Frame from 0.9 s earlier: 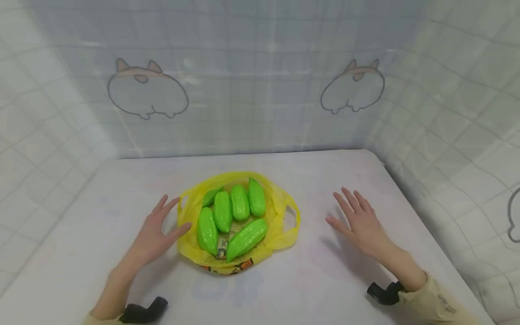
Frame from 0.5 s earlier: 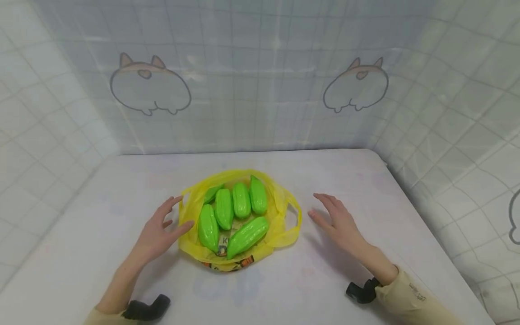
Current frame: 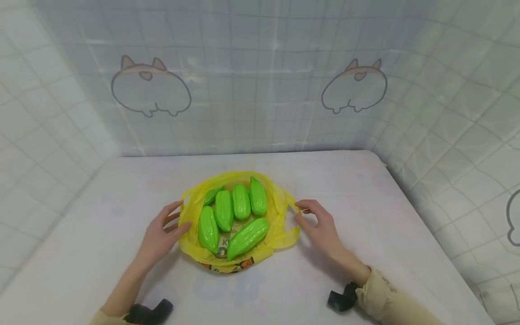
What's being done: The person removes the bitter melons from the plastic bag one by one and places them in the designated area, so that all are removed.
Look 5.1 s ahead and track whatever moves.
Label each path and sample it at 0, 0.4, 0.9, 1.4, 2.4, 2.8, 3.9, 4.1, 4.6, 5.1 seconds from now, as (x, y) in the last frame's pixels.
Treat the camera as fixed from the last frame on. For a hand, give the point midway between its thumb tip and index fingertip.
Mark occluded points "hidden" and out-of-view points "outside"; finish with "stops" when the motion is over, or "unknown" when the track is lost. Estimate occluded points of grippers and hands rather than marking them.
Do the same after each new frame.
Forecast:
green bitter melon: (249, 238) (249, 238) (249, 238) (246, 237) (249, 235) (256, 229) (278, 212) (282, 211) (290, 205) (300, 201)
right hand: (288, 213) (271, 221) (257, 227) (254, 231) (257, 229) (265, 224) (290, 211) (293, 210) (303, 206) (312, 202)

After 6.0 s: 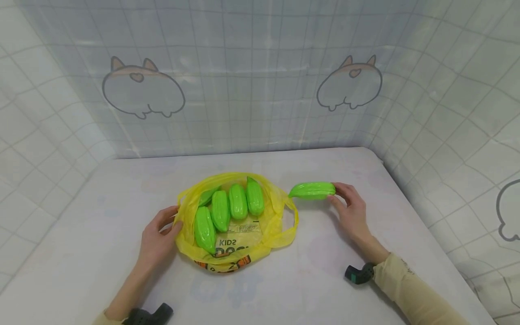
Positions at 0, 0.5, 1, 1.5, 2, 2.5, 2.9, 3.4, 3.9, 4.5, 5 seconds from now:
green bitter melon: (313, 190) (328, 184) stops
right hand: (325, 191) (340, 186) (346, 185) (345, 187) (345, 187) (347, 187) (348, 186) (354, 184) (344, 187) (320, 191) (305, 193)

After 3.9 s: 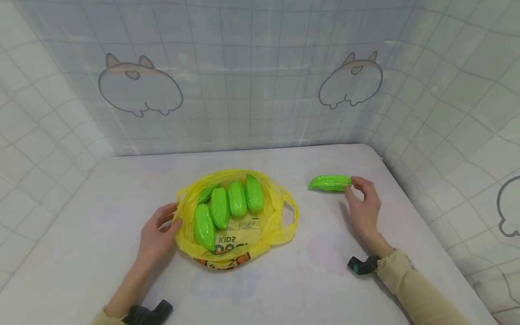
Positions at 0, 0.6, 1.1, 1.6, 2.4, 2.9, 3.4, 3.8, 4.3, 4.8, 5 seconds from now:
right hand: (344, 184) (319, 188) (304, 191) (285, 196) (260, 203) (250, 206) (247, 206) (248, 204) (251, 203) (253, 202) (255, 201)

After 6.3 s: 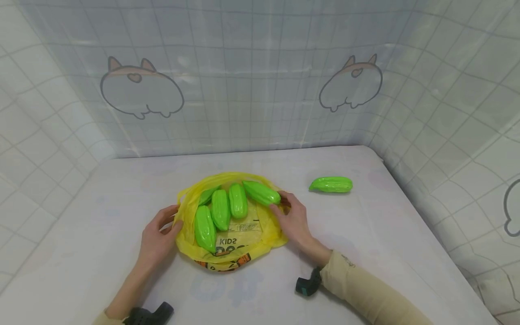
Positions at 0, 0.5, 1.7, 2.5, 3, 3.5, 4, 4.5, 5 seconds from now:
green bitter melon: (262, 193) (263, 195) (275, 197) (291, 202) (301, 201) (313, 200) (319, 199) (324, 201) (332, 201)
right hand: (267, 200) (269, 199) (284, 201) (302, 203) (313, 201) (325, 200) (333, 199) (337, 199) (343, 198)

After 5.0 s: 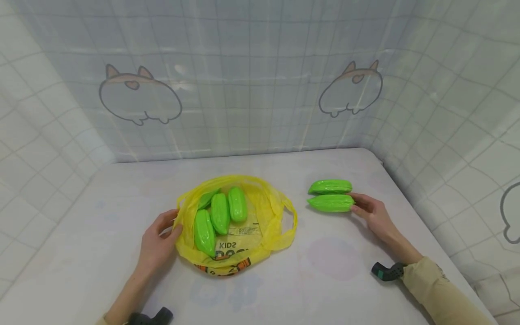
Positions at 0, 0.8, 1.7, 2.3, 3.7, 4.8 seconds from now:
right hand: (343, 201) (342, 202) (344, 200) (349, 199) (331, 201) (280, 215)

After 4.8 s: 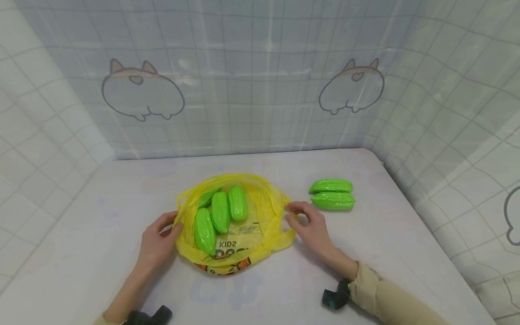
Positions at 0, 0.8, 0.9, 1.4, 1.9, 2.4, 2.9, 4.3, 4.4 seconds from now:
right hand: (281, 214) (255, 217) (251, 217) (239, 216) (232, 212) (229, 211) (231, 212) (238, 207) (239, 206)

